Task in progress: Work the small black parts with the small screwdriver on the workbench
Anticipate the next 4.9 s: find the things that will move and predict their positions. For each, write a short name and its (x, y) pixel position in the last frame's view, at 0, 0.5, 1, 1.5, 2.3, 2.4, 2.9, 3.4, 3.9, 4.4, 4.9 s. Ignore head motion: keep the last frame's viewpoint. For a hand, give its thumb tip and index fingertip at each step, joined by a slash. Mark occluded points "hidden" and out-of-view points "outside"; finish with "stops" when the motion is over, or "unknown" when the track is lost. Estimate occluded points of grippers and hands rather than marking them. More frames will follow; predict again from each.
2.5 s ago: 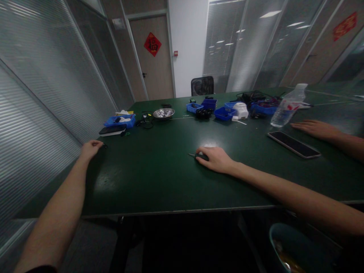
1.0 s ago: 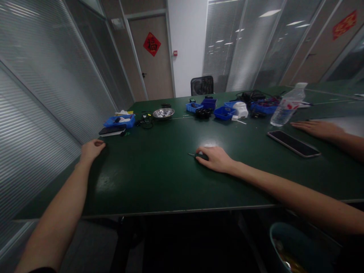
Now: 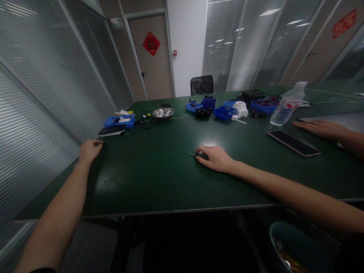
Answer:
small black part with green spot: hidden hidden hidden hidden hidden hidden hidden hidden hidden (115, 142) (164, 152)
left hand: (102, 144)/(101, 144) (102, 144)/(102, 143) (102, 144)/(102, 143) (103, 145)/(102, 143) (103, 145)/(102, 143) (103, 145)/(102, 143) (103, 144)/(102, 143) (103, 145)/(102, 143) (103, 145)/(102, 144) (113, 144)/(113, 142) (162, 152)/(165, 150)

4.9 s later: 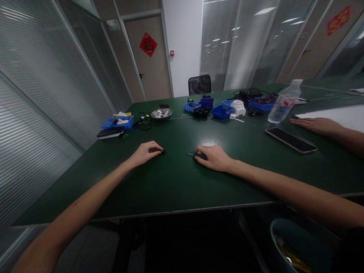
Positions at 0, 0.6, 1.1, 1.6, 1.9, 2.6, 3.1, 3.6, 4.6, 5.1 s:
small black-handled screwdriver: (198, 155) (199, 155) (200, 159) (200, 161) (199, 162) (198, 163) stops
small black part with green spot: (163, 152) (186, 167) (186, 166) (183, 163) (183, 163) (184, 164) (185, 165) stops
left hand: (161, 153)/(164, 151) (185, 169)/(188, 161) (184, 170)/(182, 166) (181, 166)/(180, 163) (180, 166)/(180, 163) (181, 166)/(181, 164) (183, 168)/(181, 166) (184, 170)/(181, 167) stops
right hand: (196, 158)/(196, 154) (196, 158)/(195, 153) (198, 163)/(195, 159) (198, 165)/(195, 160) (198, 167)/(195, 161) (197, 167)/(192, 162) (197, 169)/(192, 163) stops

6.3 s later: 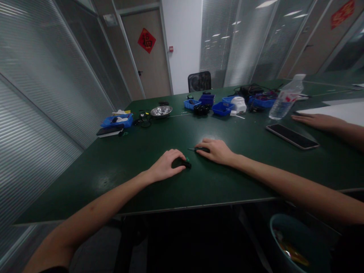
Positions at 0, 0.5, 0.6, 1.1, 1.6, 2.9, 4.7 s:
small black part with green spot: (187, 163) (169, 154) (153, 147) (97, 147) (98, 148) (95, 148) (94, 149)
left hand: (185, 168)/(186, 162) (166, 157)/(171, 153) (151, 151)/(155, 147) (96, 149)/(95, 148) (97, 149)/(95, 150) (95, 148)/(92, 149) (89, 146)/(87, 145)

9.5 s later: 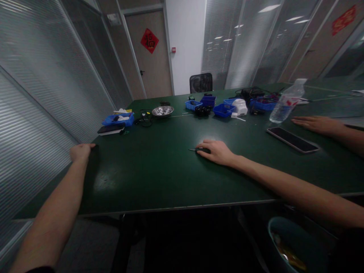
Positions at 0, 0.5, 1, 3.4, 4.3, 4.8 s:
small black-handled screwdriver: (201, 150) (201, 150) (201, 151) (200, 152) (201, 158) (201, 158)
small black part with green spot: hidden hidden (99, 145) (109, 144) (186, 161) (185, 161)
left hand: (94, 144)/(89, 148) (96, 144)/(91, 147) (100, 147)/(95, 150) (111, 144)/(107, 139) (185, 163)/(189, 149) (184, 164)/(185, 159)
right hand: (199, 152)/(196, 149) (199, 152)/(196, 149) (199, 153)/(196, 150) (198, 154)/(195, 150) (200, 161)/(194, 157) (200, 162)/(196, 158)

